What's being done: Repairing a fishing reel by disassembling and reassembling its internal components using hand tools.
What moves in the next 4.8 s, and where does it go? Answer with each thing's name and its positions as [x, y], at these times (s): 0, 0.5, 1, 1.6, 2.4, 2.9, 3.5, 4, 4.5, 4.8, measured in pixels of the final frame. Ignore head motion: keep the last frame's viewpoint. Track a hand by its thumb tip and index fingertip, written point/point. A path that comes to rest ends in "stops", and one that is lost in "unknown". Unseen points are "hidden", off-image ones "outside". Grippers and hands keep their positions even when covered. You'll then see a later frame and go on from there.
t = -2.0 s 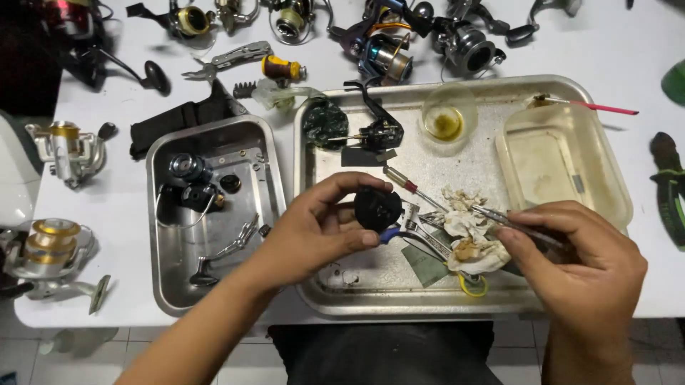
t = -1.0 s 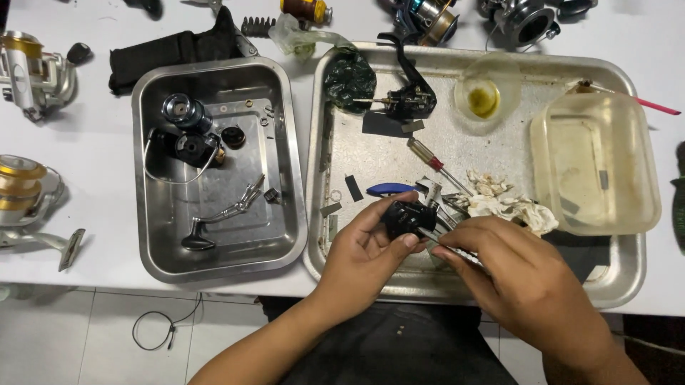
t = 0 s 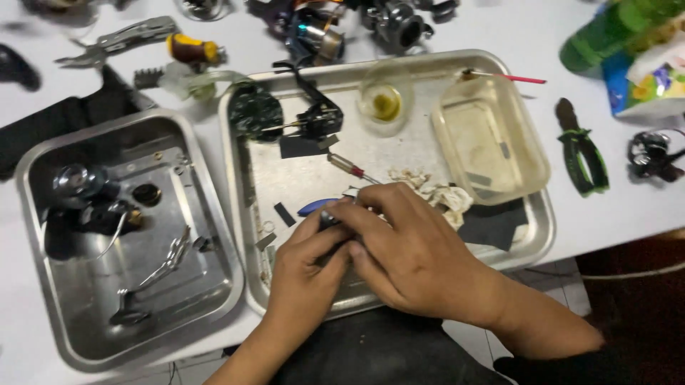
black reel side cover: [333, 225] [330, 177] [339, 173] [328, 168] stops
pointed metal punch: [327, 216] [354, 187] [368, 175] [363, 170] [366, 171] [366, 169] [366, 182] hidden hidden hidden
green and black pliers: [578, 144] [580, 136] [532, 147] [440, 168] [499, 170] [467, 171] [410, 151] [377, 166] [358, 169] [356, 174]
left hand: [353, 243]/[361, 227] [351, 198]/[361, 182] [365, 188]/[371, 171] [354, 184]/[361, 165] [346, 186]/[357, 160] [351, 187]/[362, 163] [346, 194]/[363, 170] [358, 196]/[367, 177] [353, 196]/[364, 172] [351, 200]/[363, 178]
right hand: [350, 248]/[336, 203] [577, 156]/[613, 128] unknown

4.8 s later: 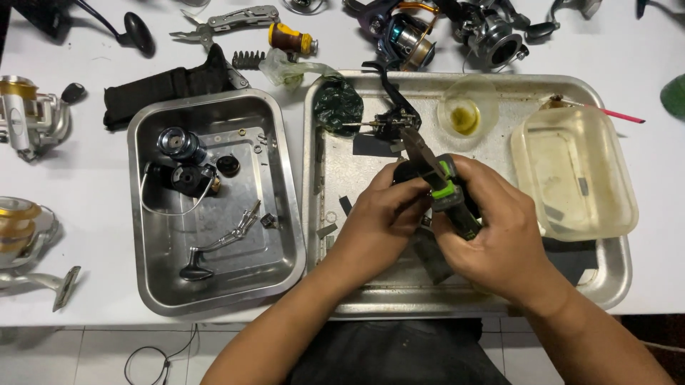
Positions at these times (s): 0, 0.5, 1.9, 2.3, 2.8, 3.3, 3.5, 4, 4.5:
black reel side cover: [407, 173] [391, 170] [393, 169] stops
pointed metal punch: hidden [429, 184] [433, 187] [433, 186] [432, 189] [448, 188] [436, 188] [445, 186] [434, 190]
green and black pliers: [442, 185] [555, 190] [520, 212] [611, 235] [500, 211] [474, 217] [496, 206] [484, 212] [549, 226]
left hand: [423, 209]/[441, 189] [416, 192]/[437, 171] [416, 195]/[436, 171] [415, 195]/[435, 173] [413, 192]/[434, 170] [418, 197]/[440, 171] [415, 192]/[438, 174] [422, 196]/[441, 173] [415, 195]/[441, 179]
right hand: [447, 211]/[442, 164] [498, 212]/[535, 171] [495, 227]/[553, 162] [518, 223]/[573, 167] [513, 221]/[574, 168] [484, 239]/[524, 172] [514, 220]/[564, 169] [500, 228]/[534, 175] [518, 236]/[550, 191]

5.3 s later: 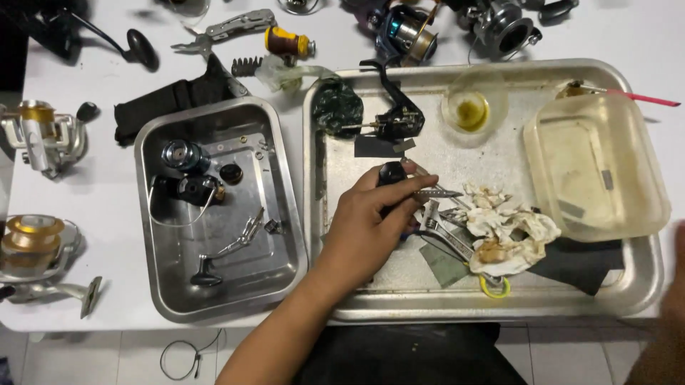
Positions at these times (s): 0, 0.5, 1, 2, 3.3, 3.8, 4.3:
black reel side cover: [392, 174] [420, 189] [409, 186] [373, 225] hidden [422, 134] [507, 254]
pointed metal punch: [436, 194] [394, 190] [427, 201] [470, 225] stops
hammer with dark handle: hidden hidden hidden hidden hidden [434, 344] outside
left hand: [417, 204]/[436, 184] [423, 207]/[437, 177] [436, 214]/[449, 186] [401, 236]/[411, 183] [541, 75]/[538, 65] [441, 114]/[464, 91] [541, 327]/[541, 211]

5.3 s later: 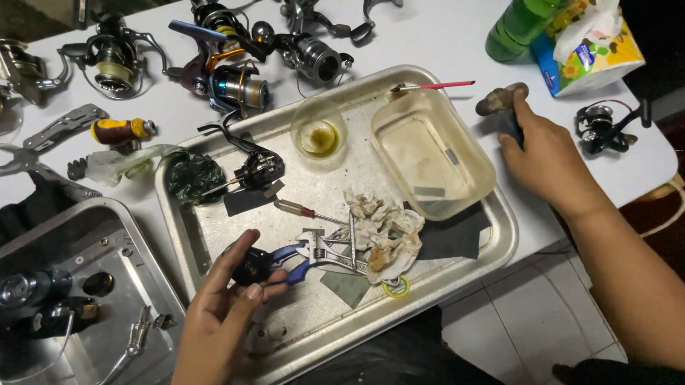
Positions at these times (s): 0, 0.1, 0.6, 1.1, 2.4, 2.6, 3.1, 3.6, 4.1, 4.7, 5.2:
black reel side cover: [253, 266] [253, 265] [247, 269] [231, 263] [272, 282] [271, 284] [280, 284] [282, 289] [284, 289] [284, 290] [285, 267]
pointed metal punch: [352, 237] [352, 237] [352, 237] [352, 237] [386, 216] [382, 229] [341, 277] [323, 290] [316, 297] [312, 299] [307, 286]
hammer with dark handle: [519, 139] [511, 134] [501, 137] [501, 172] stops
left hand: [262, 287]/[250, 233] [260, 285]/[249, 234] [257, 289]/[242, 239] [250, 279]/[227, 231] [284, 308]/[277, 245] [285, 308]/[277, 245] [296, 309]/[284, 246] [299, 314]/[288, 251] [302, 313]/[290, 251] [301, 305]/[299, 257] [302, 290]/[317, 276]
right hand: [504, 138]/[518, 90] [498, 136]/[511, 91] [483, 133]/[492, 94] [466, 127]/[455, 102] [390, 223]/[386, 209] [384, 238]/[382, 224] [342, 286]/[339, 275] [323, 298]/[322, 287] [313, 300]/[305, 291] [307, 300]/[298, 292] [364, 255]/[357, 221]

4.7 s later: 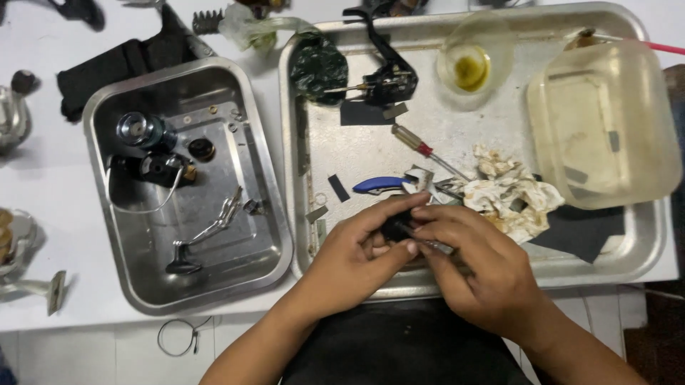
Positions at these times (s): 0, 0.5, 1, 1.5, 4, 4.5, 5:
black reel side cover: [399, 225] [407, 202] [413, 168] [398, 154] [415, 179] [379, 182] [410, 186]
pointed metal punch: [433, 245] [429, 230] [453, 187] [437, 168] [376, 164] [326, 157] [361, 152]
hammer with dark handle: outside outside [672, 148] hidden outside outside outside
left hand: [416, 246]/[425, 196] [421, 232]/[435, 222] [436, 197]/[448, 181] [422, 179]/[432, 159] [387, 187]/[399, 187] [334, 175]/[349, 182] [373, 178]/[389, 186]
right hand: [424, 244]/[420, 232] [517, 220]/[531, 179] [680, 146]/outside unknown

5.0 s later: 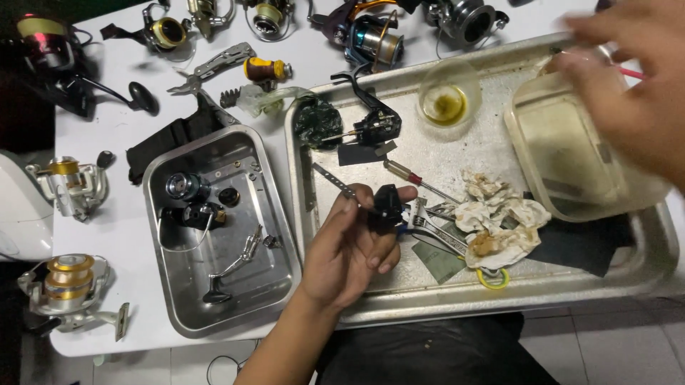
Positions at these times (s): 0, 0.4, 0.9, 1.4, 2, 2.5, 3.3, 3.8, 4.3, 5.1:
black reel side cover: [386, 207] [404, 214] [372, 191] [388, 208] [412, 233] [414, 237] [398, 252] [403, 260] [412, 260] [409, 251]
pointed metal punch: [338, 184] [380, 173] hidden hidden hidden hidden hidden [487, 212] stops
hammer with dark handle: [671, 72] [647, 83] [647, 83] [647, 83] [647, 83] [647, 83] [647, 83] hidden hidden hidden
left hand: [355, 203]/[368, 209] [398, 222]/[403, 214] [407, 220]/[409, 184] [401, 229]/[410, 194] [413, 252]/[418, 210] [413, 258]/[420, 214] [404, 278]/[410, 222] [416, 285]/[415, 238] [417, 283]/[423, 238] [420, 271]/[422, 230]
right hand: [564, 55]/[566, 20] [362, 191]/[363, 186] [380, 237]/[379, 220] [475, 207]/[462, 177] [435, 245]/[432, 225] [422, 252]/[418, 242] [410, 255]/[413, 238] [415, 267]/[420, 258] [426, 260]/[430, 260] [426, 251]/[428, 248]

